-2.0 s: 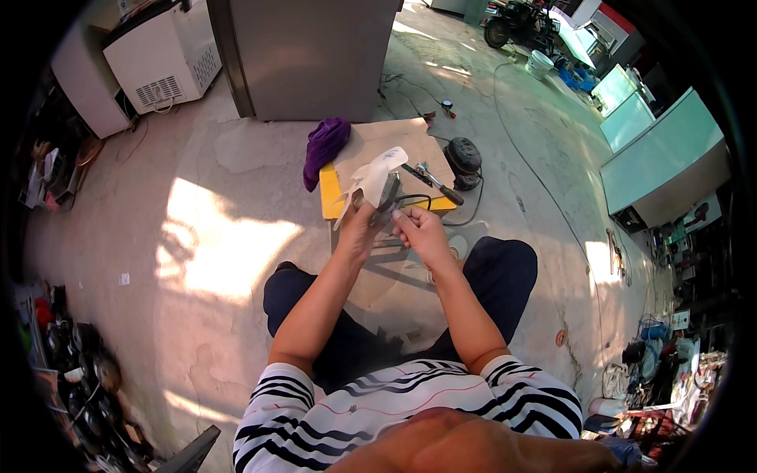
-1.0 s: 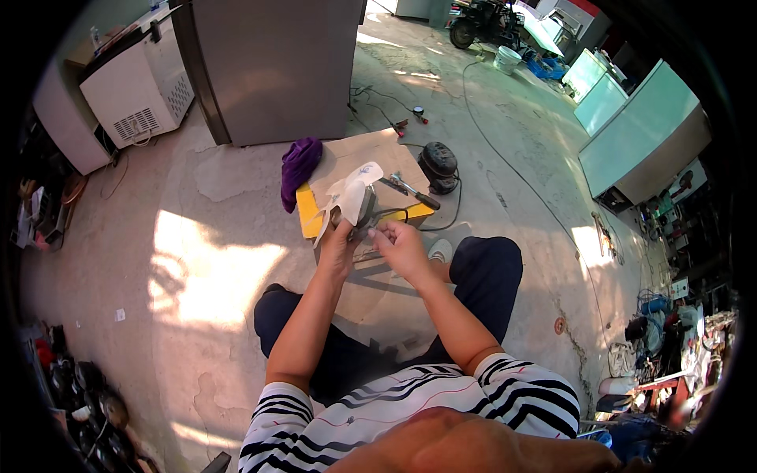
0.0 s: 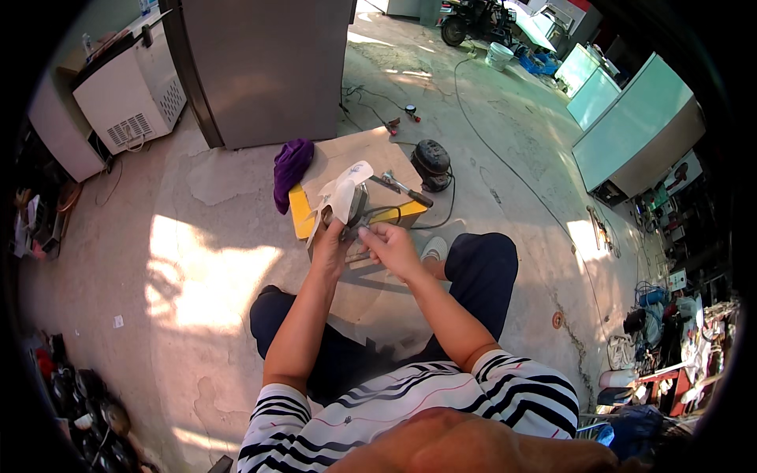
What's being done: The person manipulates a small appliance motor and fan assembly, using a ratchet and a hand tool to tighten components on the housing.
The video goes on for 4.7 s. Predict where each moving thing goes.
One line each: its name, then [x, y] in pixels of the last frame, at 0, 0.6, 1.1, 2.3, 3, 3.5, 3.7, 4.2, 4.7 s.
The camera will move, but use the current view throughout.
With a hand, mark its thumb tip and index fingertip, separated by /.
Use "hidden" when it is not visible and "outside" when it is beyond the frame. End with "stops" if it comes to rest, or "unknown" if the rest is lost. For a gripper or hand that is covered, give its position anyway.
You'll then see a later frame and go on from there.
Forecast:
grey motor with white fan blades: [351, 207] [352, 202] [346, 208] [328, 205] [314, 204] [351, 211] [372, 213] [391, 212] [379, 213]
left hand: [344, 211]/[337, 199] [344, 210]/[337, 198] [330, 203]/[332, 200] [307, 202]/[319, 196] [285, 200]/[310, 192] [337, 221]/[343, 194] [366, 237]/[355, 207] [362, 236]/[366, 199] [366, 220]/[382, 208]
right hand: [363, 227]/[361, 237] [367, 226]/[366, 236] [391, 219]/[387, 213] [400, 162]/[393, 166] [368, 177]/[368, 171] [370, 223]/[354, 218] [375, 234]/[363, 224] [388, 238]/[389, 211] [366, 246]/[402, 196]

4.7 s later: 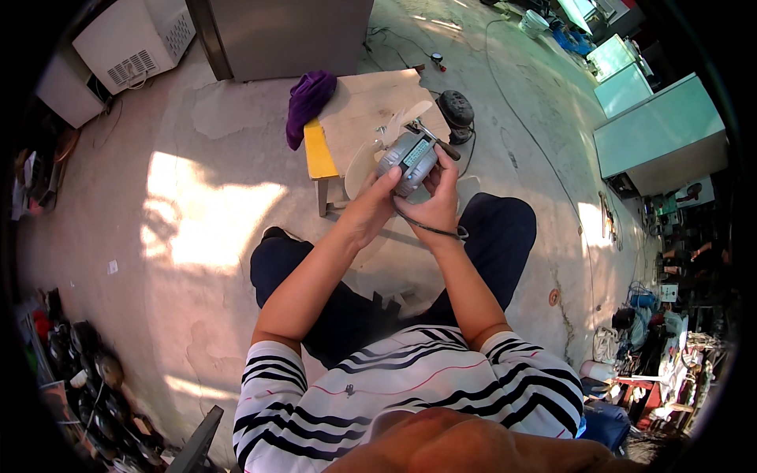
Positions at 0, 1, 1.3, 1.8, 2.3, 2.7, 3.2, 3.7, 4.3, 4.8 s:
grey motor with white fan blades: [408, 160] [360, 145] [366, 144] [366, 145] [360, 145] [359, 141] [352, 140] [356, 141] stops
ratchet wrench with black handle: [439, 142] [439, 142] [439, 142] [439, 142] [435, 137] [450, 127] [401, 196] [396, 200] [370, 208] [373, 200]
left hand: [396, 166]/[411, 155] [341, 146]/[359, 138] [346, 144]/[361, 139] [347, 144]/[362, 136] [340, 141]/[353, 136] [335, 139]/[352, 129] [333, 139]/[344, 131] [339, 143]/[346, 133] [334, 142]/[350, 140] [341, 145]/[354, 138]
right hand: [389, 194]/[435, 145] [375, 189]/[370, 169] [376, 169]/[376, 156] [382, 169]/[383, 162] [428, 140]/[433, 133] [444, 134]/[449, 121] [401, 181]/[386, 164] [396, 177]/[374, 175] [371, 194]/[359, 182] [371, 194]/[367, 177]

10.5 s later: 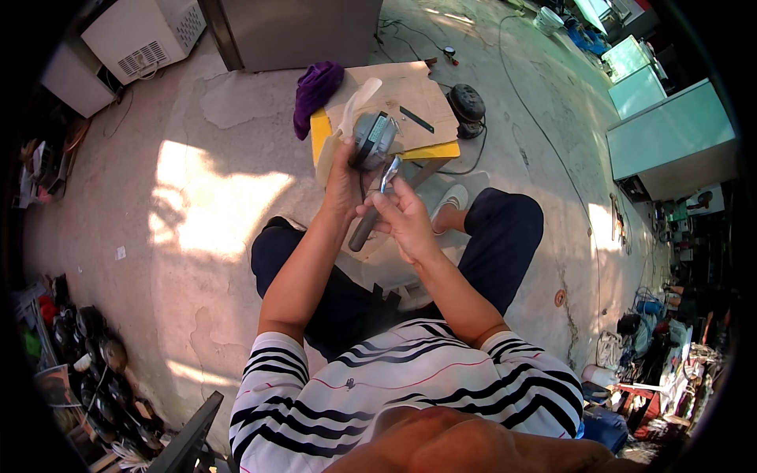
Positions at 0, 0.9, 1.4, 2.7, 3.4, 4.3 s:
ratchet wrench with black handle: [376, 202] [379, 199] [413, 174] [435, 135] stops
left hand: [345, 137]/[368, 135] [349, 138]/[367, 137] [342, 134]/[360, 133] [362, 140]/[365, 132] [364, 145]/[362, 133] [367, 147]/[363, 133]
right hand: [375, 194]/[371, 174] [374, 192]/[375, 175] [406, 170]/[416, 144] [393, 149]/[385, 165] [385, 161]/[395, 170] [387, 164]/[398, 168]

